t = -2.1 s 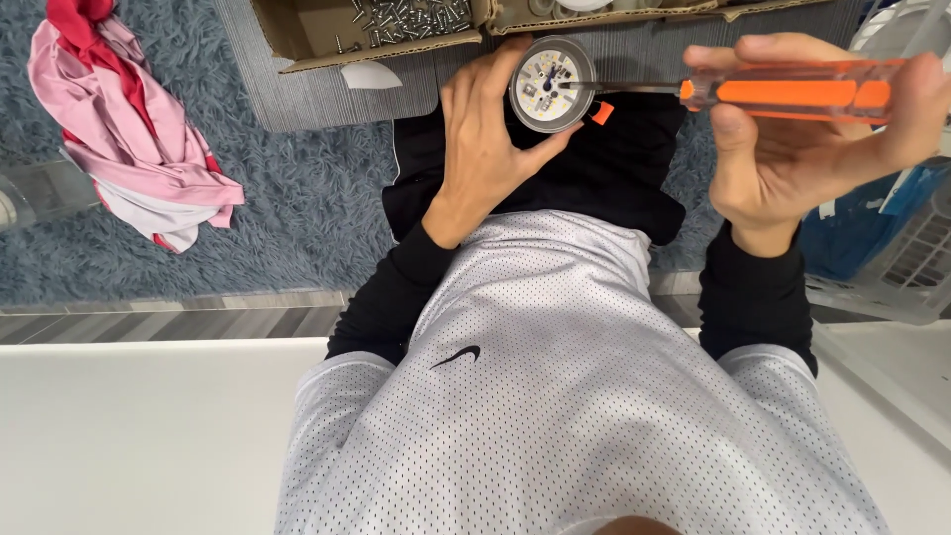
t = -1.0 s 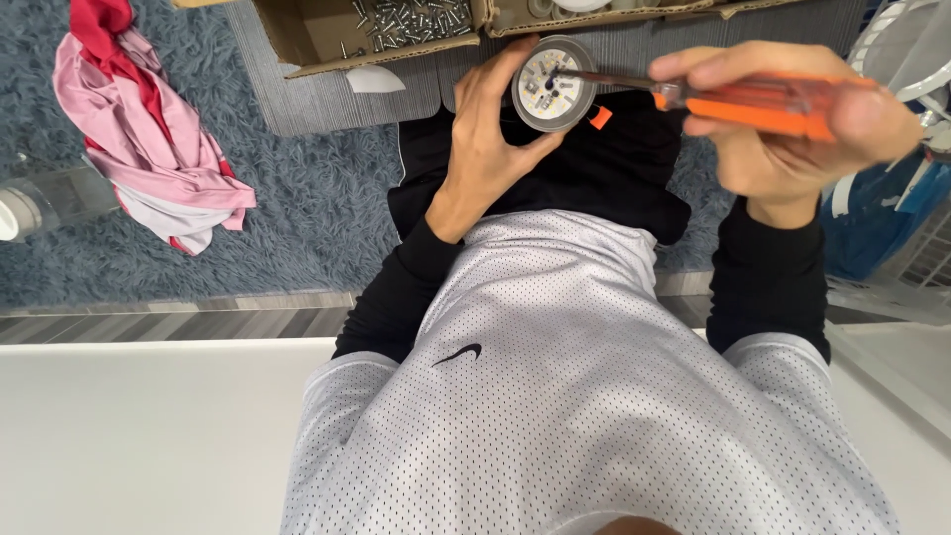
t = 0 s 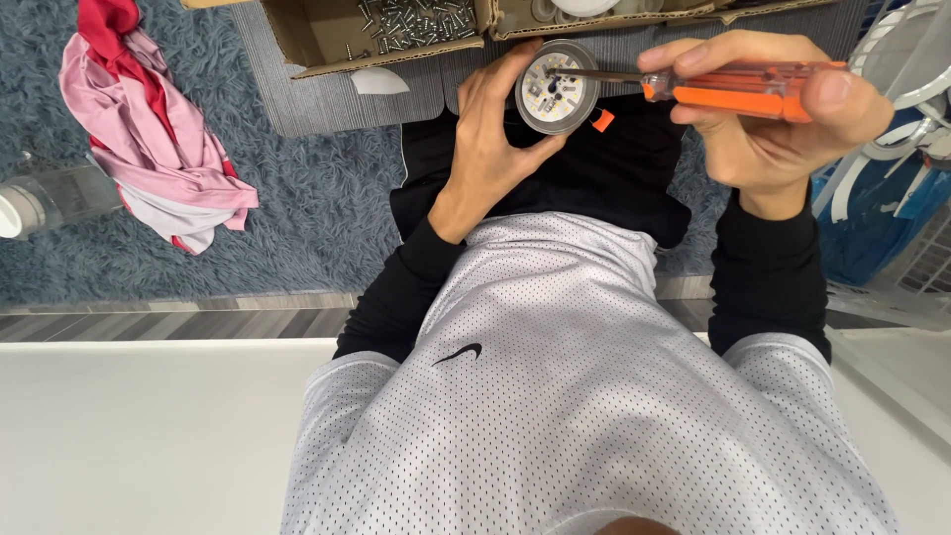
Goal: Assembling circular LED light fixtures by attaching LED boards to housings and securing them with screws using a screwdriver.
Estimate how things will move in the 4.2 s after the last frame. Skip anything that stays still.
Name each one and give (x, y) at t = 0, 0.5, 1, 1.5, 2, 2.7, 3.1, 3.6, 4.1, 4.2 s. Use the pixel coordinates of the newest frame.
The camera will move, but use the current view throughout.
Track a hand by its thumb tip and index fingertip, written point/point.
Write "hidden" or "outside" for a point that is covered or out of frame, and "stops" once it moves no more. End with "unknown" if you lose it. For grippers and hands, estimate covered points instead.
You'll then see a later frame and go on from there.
orange-handled screwdriver: (701, 88) (699, 92) (699, 93) (704, 81) (689, 84) (666, 102) (821, 226) (661, 195) (497, 198) (494, 189)
ribbed grey LED housing with orange clip: (557, 88) (557, 87) (558, 88) (557, 88) (555, 85) (553, 87) (537, 117) (430, 111) (359, 100) (393, 113)
left hand: (568, 121)/(528, 53) (568, 122)/(530, 53) (567, 122)/(529, 53) (567, 121)/(528, 52) (565, 120)/(524, 50) (571, 118)/(528, 31) (551, 156)/(508, 59) (414, 176)/(443, 22) (358, 134)/(433, 81) (384, 138)/(461, 99)
right hand: (786, 77)/(698, 74) (691, 106)/(714, 81) (681, 106)/(786, 88) (698, 105)/(806, 88) (673, 98)/(746, 72) (640, 102)/(723, 60) (787, 204)/outside (677, 204)/(766, 104) (511, 212)/(488, 175) (513, 202)/(491, 161)

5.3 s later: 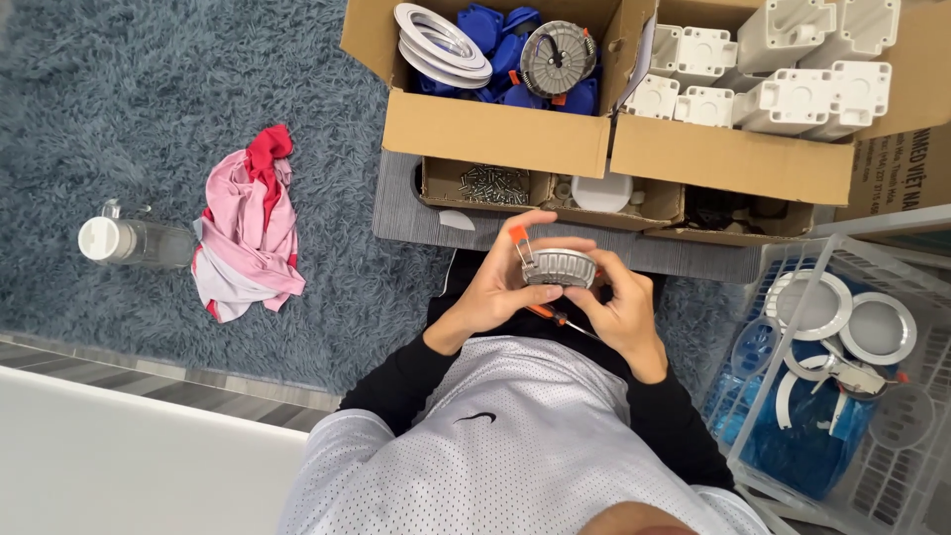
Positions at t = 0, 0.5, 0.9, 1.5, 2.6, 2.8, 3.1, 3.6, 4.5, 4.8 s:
left hand: (559, 293)/(554, 212) (567, 295)/(552, 225) (573, 308)/(576, 275) (552, 310)/(553, 251) (554, 307)/(561, 262) (545, 298)/(550, 254) (553, 285)/(558, 264) (556, 289)/(556, 250) (474, 64)/(495, 53) unknown
right hand: (563, 288)/(579, 251) (568, 292)/(576, 271) (573, 295)/(570, 268) (561, 309)/(565, 284) (560, 305)/(560, 285) (559, 303)/(564, 284) (563, 279)/(566, 289) (565, 286)/(567, 296) (644, 327)/(652, 304) (786, 351)/(797, 338)

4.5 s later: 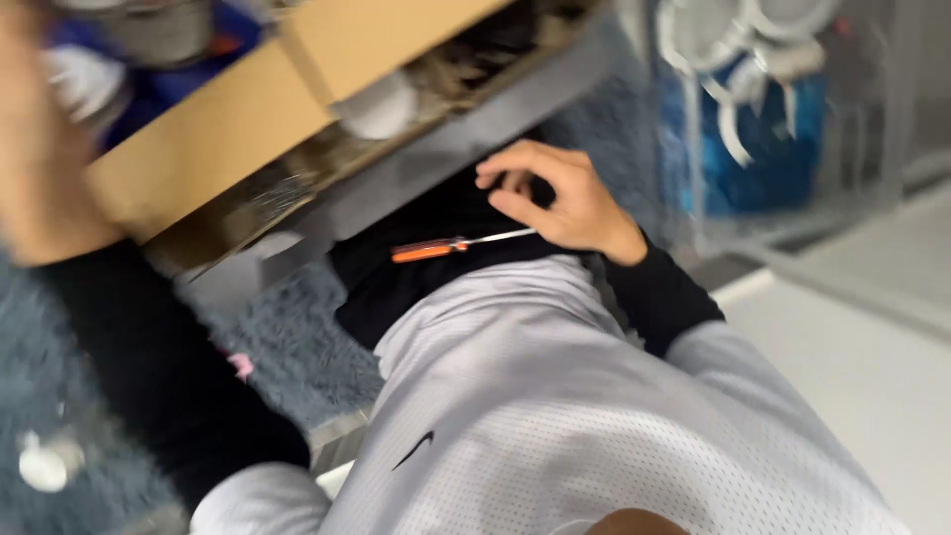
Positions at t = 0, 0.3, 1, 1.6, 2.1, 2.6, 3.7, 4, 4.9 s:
grey LED housing with white cable: hidden hidden hidden hidden hidden hidden (412, 244) (432, 212) (420, 216)
white trim ring: (703, 27) (692, 11) outside outside outside (672, 75) (372, 300) (389, 273) (364, 239)
frosted diffuser disc: (703, 27) (692, 11) outside outside outside (673, 74) (382, 292) (400, 264) (382, 231)
right hand: (499, 196)/(486, 169) (660, 94)/(662, 71) outside (704, 7)/(725, 9) outside (736, 89)/(765, 71) (433, 278)/(379, 196) (452, 231)/(402, 169) (420, 261)/(412, 177)

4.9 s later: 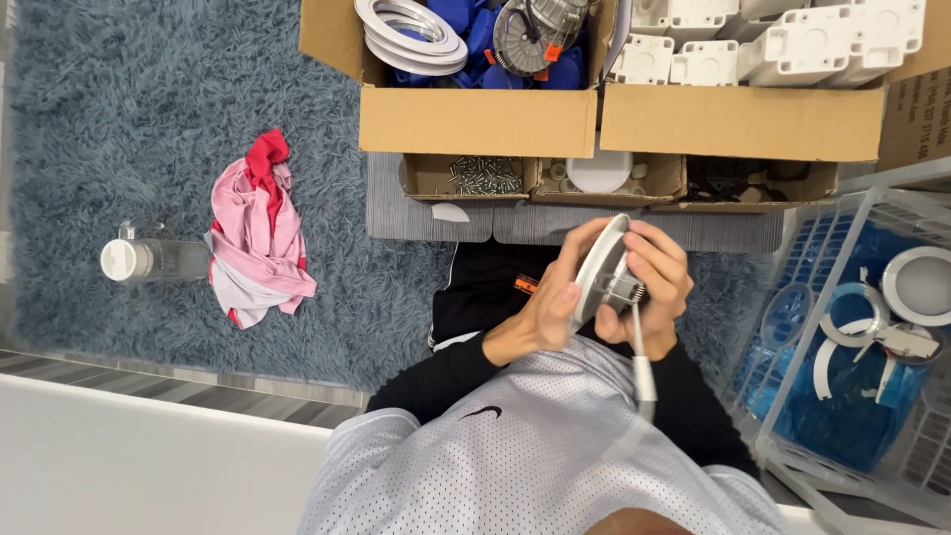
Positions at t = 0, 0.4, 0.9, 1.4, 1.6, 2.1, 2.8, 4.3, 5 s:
grey LED housing with white cable: (621, 282) (630, 297) (582, 376) (528, 350) (535, 336) stops
white trim ring: (597, 270) (554, 267) (493, 264) (474, 239) (490, 240) (520, 237) (510, 243) (579, 232) (573, 245)
frosted diffuser disc: (568, 276) (558, 267) (498, 266) (486, 258) (508, 264) (560, 275) (603, 178) stops
left hand: (581, 288)/(615, 215) (492, 251)/(555, 235) (451, 257)/(479, 233) (454, 250)/(471, 227) (476, 255)/(489, 228) (514, 263)/(522, 217) (487, 253)/(512, 207) (523, 248)/(526, 215) (514, 248)/(517, 238)
right hand: (589, 313)/(627, 256) (606, 328)/(622, 260) (571, 404)/(544, 342) (516, 372)/(507, 324) (541, 349)/(534, 304) (583, 273)/(583, 261) (615, 224)/(612, 206) (628, 244)/(651, 226) (634, 257)/(640, 241)

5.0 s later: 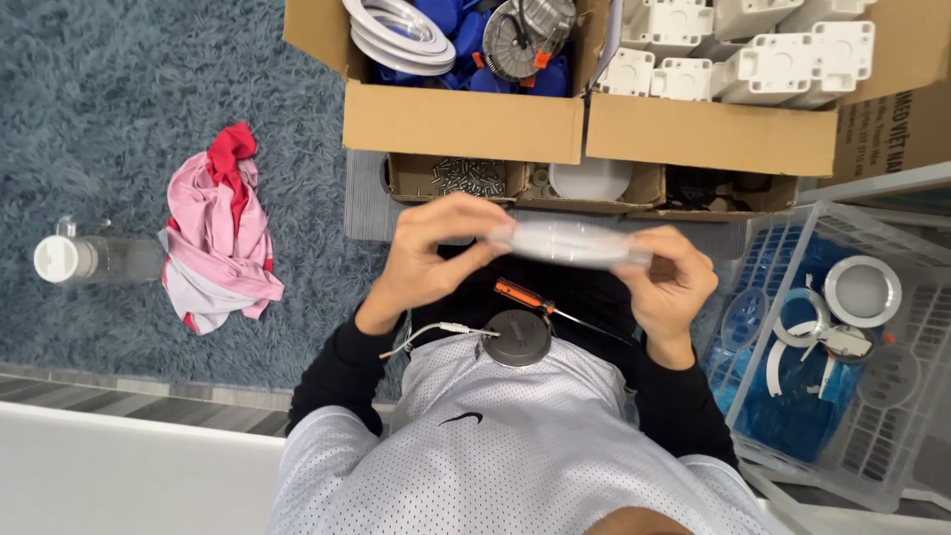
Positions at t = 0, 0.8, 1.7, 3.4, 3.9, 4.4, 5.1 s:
orange-handled screwdriver: (554, 309) (522, 294) (579, 283) (653, 286) (649, 285) (632, 287) (645, 285)
grey LED housing with white cable: (516, 337) (516, 337) (522, 330) (498, 259) (497, 260) (499, 263) (491, 256)
white trim ring: (571, 244) (403, 53) (403, 53) hidden hidden hidden hidden
right hand: (617, 258)/(621, 243) (526, 298)/(532, 281) (577, 293)/(578, 274) (705, 303)/(735, 303) (703, 319)/(782, 340) (670, 321)/(752, 328) (702, 316)/(781, 322)

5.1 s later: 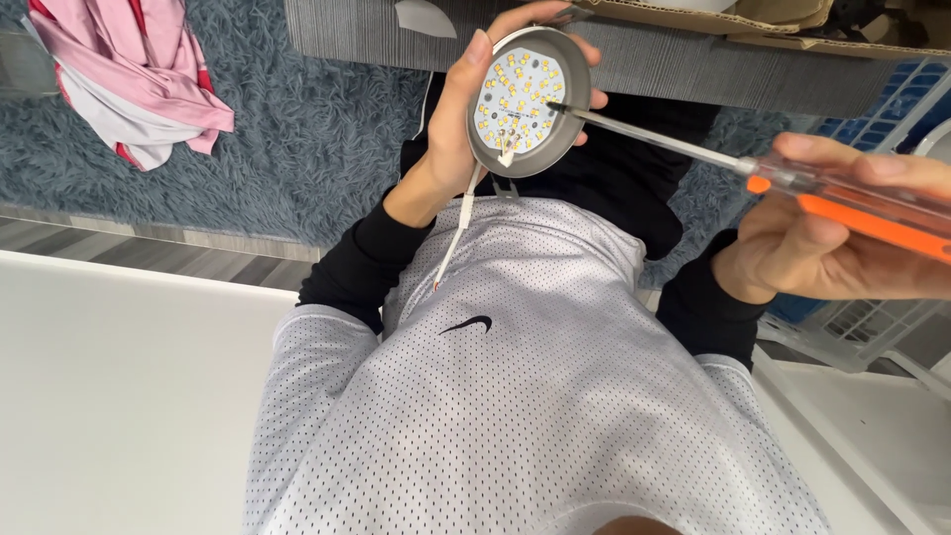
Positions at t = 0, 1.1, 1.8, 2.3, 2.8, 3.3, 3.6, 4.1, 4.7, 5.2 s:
orange-handled screwdriver: (765, 174) (756, 190) (757, 193) (757, 198) (742, 220) (737, 217) (732, 223) (709, 245) (741, 193) (734, 178)
grey LED housing with white cable: (529, 103) (525, 104) (526, 105) (527, 107) (528, 107) (530, 110) (534, 111) (531, 109) (543, 116) (546, 117)
left hand: (480, 45)/(560, 2) (479, 51)/(555, 8) (478, 51)/(555, 9) (480, 53)/(557, 9) (491, 62)/(556, 11) (487, 58)/(561, 13) (490, 61)/(563, 16) (490, 59)/(559, 19) (508, 65)/(571, 26) (514, 66)/(574, 28)
right hand: (825, 222)/outside (790, 227)/outside (795, 238)/outside (794, 246)/outside (757, 220)/(827, 199) (782, 259)/(885, 272) (745, 255)/(827, 209) (721, 287)/(756, 227) (779, 184)/(797, 212) (779, 205)/outside

